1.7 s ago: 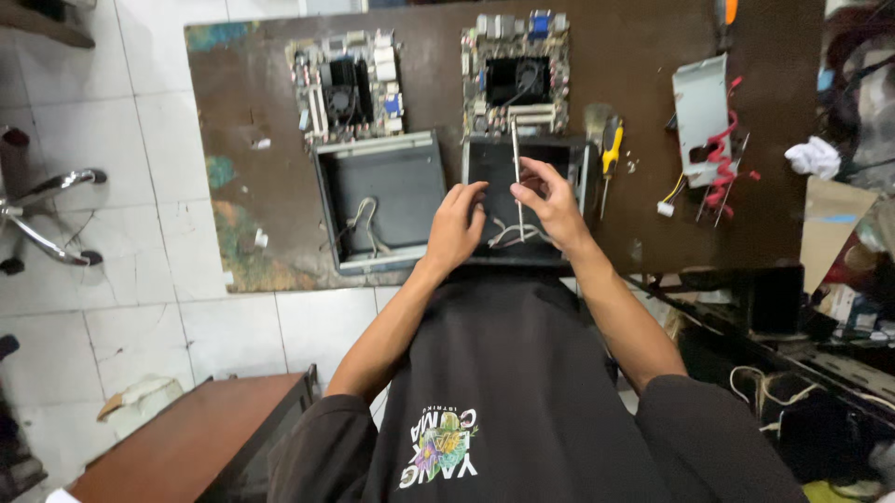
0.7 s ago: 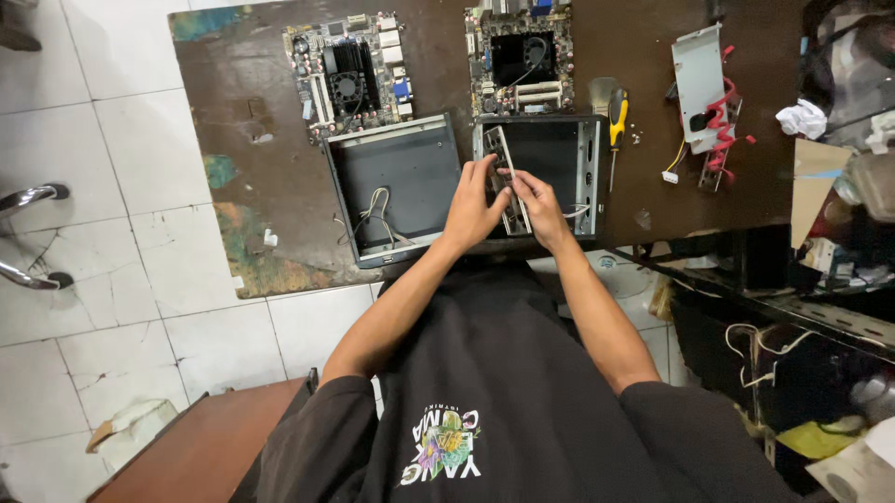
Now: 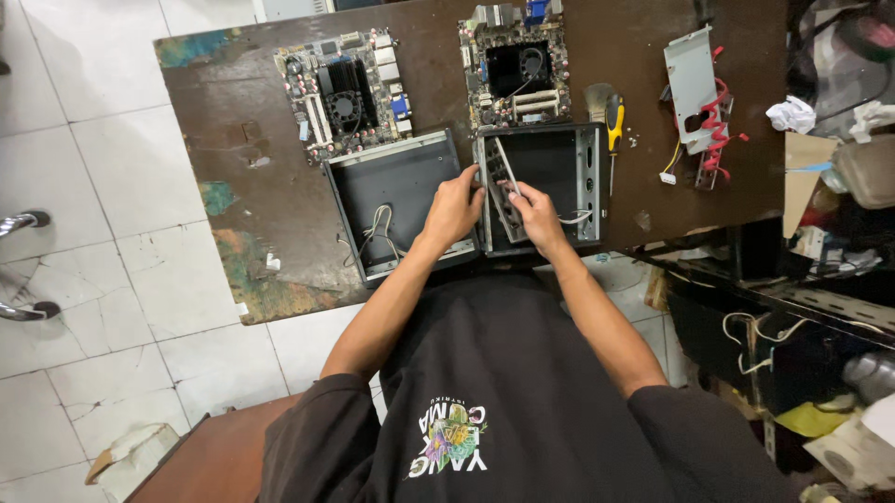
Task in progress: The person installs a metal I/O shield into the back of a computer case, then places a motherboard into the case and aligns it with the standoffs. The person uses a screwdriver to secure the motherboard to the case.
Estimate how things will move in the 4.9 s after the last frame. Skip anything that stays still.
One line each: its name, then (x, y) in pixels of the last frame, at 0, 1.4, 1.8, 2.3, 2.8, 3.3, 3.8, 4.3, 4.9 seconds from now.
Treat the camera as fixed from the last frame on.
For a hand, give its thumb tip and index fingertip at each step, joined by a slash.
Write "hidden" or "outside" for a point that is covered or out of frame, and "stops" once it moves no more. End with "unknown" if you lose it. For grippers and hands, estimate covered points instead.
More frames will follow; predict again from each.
silver metal I/O shield: (503, 190) (489, 192) (487, 194) (497, 190) (559, 196) (542, 192) (536, 189) (543, 186) (513, 178)
black open computer case: (541, 190) (544, 186) (544, 187) (550, 185) (562, 193) (542, 187) (536, 187) (532, 185) (500, 187)
left hand: (482, 191)/(480, 167) (478, 189)/(485, 172) (472, 188)/(483, 173) (471, 183)/(474, 161) (532, 214)/(528, 163) (536, 234)/(513, 161) (527, 232)/(506, 160) (518, 228)/(505, 164) (486, 196)/(441, 139)
right hand: (507, 193)/(498, 184) (491, 191)/(483, 186) (481, 201)/(484, 184) (501, 192)/(494, 184) (571, 198)/(557, 187) (554, 197)/(547, 183) (551, 190)/(540, 175) (554, 170)/(537, 166) (508, 182)/(517, 172)

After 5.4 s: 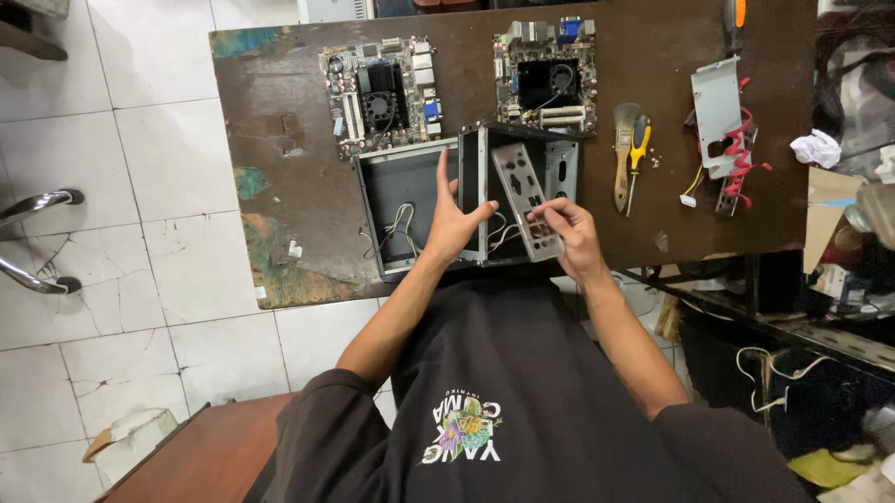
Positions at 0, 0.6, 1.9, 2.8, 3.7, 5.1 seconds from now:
silver metal I/O shield: (527, 201) (521, 193) (524, 198) (546, 197) (536, 192) (540, 192)
black open computer case: (520, 194) (521, 197) (536, 199) (546, 197) stops
left hand: (494, 203)/(442, 148) (499, 210)/(449, 156) (537, 211)/(499, 155) (541, 228)/(521, 171) (522, 208)/(514, 160) (525, 164)/(509, 109)
right hand: (546, 211)/(537, 209) (531, 193)/(519, 168) (545, 190)/(523, 184) (553, 204)/(547, 175) (542, 200)/(546, 166) (576, 151)/(550, 147)

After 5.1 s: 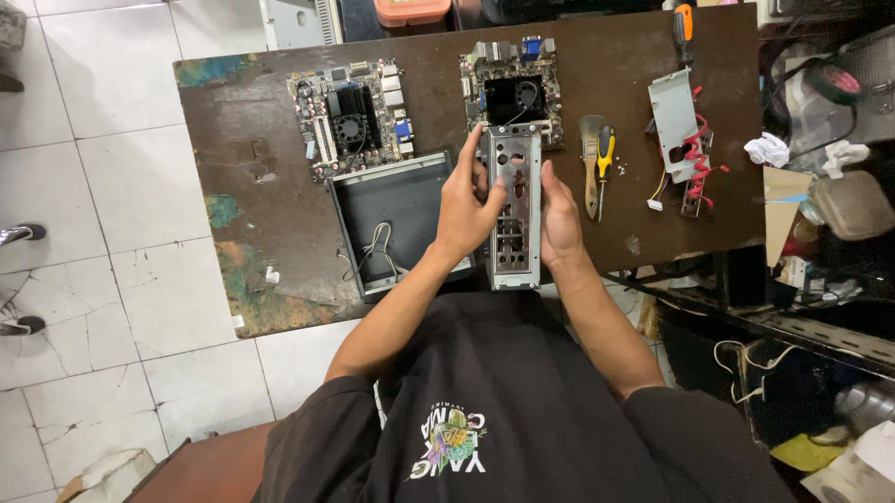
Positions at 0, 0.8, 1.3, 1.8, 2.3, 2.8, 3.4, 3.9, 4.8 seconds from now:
left hand: (495, 179)/(477, 127) (501, 160)/(484, 122) (498, 163)/(492, 122) (500, 156)/(496, 119) (496, 153)/(501, 118) (497, 154)/(500, 119) (499, 155)/(497, 118) (503, 154)/(501, 121) (505, 208)/(494, 166)
right hand: (543, 165)/(519, 161) (539, 162)/(524, 157) (550, 159)/(523, 153) (542, 167)/(525, 179) (548, 161)/(527, 177) (550, 164)/(532, 174) (547, 179)/(534, 175) (526, 249)/(529, 220) (528, 256)/(537, 236)

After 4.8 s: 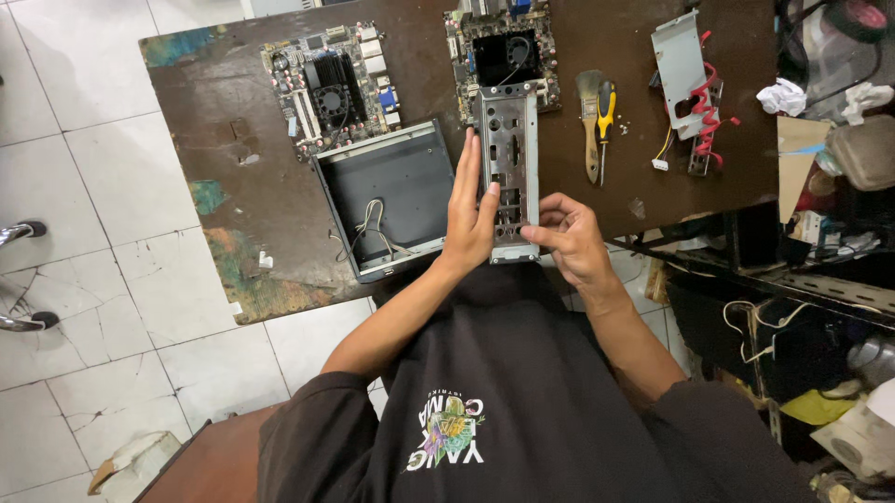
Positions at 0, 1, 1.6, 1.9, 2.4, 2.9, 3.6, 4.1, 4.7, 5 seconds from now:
silver metal I/O shield: (508, 173) (517, 176) (513, 175) (511, 172) (511, 170) (502, 174) (433, 189) (472, 193) (486, 189) (490, 180)
black open computer case: (508, 176) (514, 177) (512, 175) (513, 175) (513, 171) (508, 177) (475, 186) (474, 188) (484, 185) (495, 183)
left hand: (493, 182)/(478, 136) (503, 185)/(491, 139) (499, 185)/(487, 140) (506, 175)/(471, 116) (504, 166)/(482, 182) (488, 174)/(477, 189) (454, 183)/(405, 128) (456, 186)/(394, 133) (476, 180)/(428, 134) (500, 181)/(443, 130)
right hand: (522, 230)/(531, 208) (535, 202)/(542, 188) (530, 195)/(534, 188) (521, 192)/(532, 185) (521, 190)/(534, 184) (521, 188)/(528, 178) (455, 215)/(451, 190) (456, 196)/(458, 171) (483, 194)/(512, 140) (500, 180)/(506, 148)

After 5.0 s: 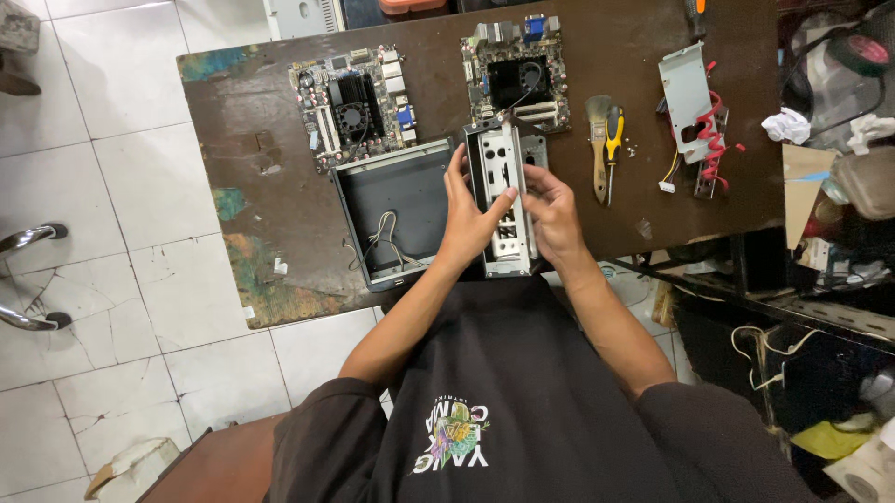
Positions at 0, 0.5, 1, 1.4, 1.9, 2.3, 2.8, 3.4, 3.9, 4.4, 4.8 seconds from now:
left hand: (514, 195)/(461, 145) (506, 186)/(456, 139) (482, 181)/(458, 143) (482, 180)/(459, 142) (481, 180)/(459, 141) (477, 179)/(459, 142) (475, 180)/(460, 143) (510, 183)/(462, 140) (518, 180)/(460, 136) (521, 190)/(464, 142) (525, 199)/(470, 142)
right hand: (514, 195)/(521, 165) (526, 177)/(520, 164) (518, 176)/(510, 164) (517, 178)/(508, 163) (522, 181)/(514, 166) (518, 185)/(512, 171) (509, 189)/(517, 170) (516, 188)/(520, 185) (512, 216)/(522, 183) (523, 217)/(532, 193) (543, 228)/(538, 209)

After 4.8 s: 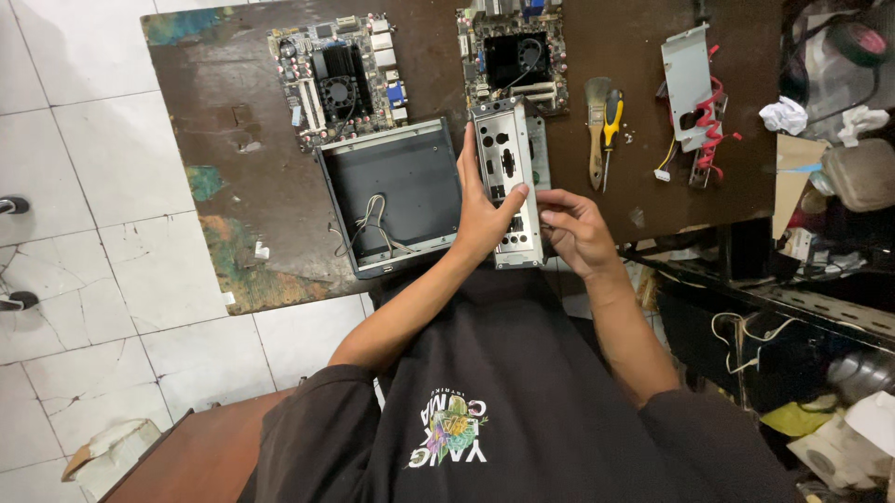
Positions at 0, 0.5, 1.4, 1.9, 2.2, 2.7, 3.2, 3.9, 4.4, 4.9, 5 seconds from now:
silver metal I/O shield: (505, 182) (499, 183) (505, 187) (554, 174) (559, 171) (567, 153) (535, 172) (531, 165) (533, 165) stops
black open computer case: (509, 183) (506, 184) (583, 197) (616, 224) (604, 227) (603, 209) (550, 220) (555, 214) stops
left hand: (524, 185)/(467, 123) (520, 185)/(462, 118) (519, 193)/(510, 125) (559, 183)/(585, 141) (561, 168)/(584, 138) (538, 162)/(536, 146) (497, 177)/(502, 170) (497, 178)/(503, 160) (507, 179)/(509, 156) (516, 187)/(512, 140) (513, 187)/(510, 140)
right hand: (540, 215)/(535, 195) (529, 221)/(521, 190) (511, 238)/(502, 211) (645, 150)/(637, 94) (609, 158)/(598, 137) (604, 136)/(598, 139) (569, 167)/(566, 164) (557, 166)/(551, 152) (559, 167)/(555, 145) (567, 176)/(550, 151) (566, 177)/(549, 146)

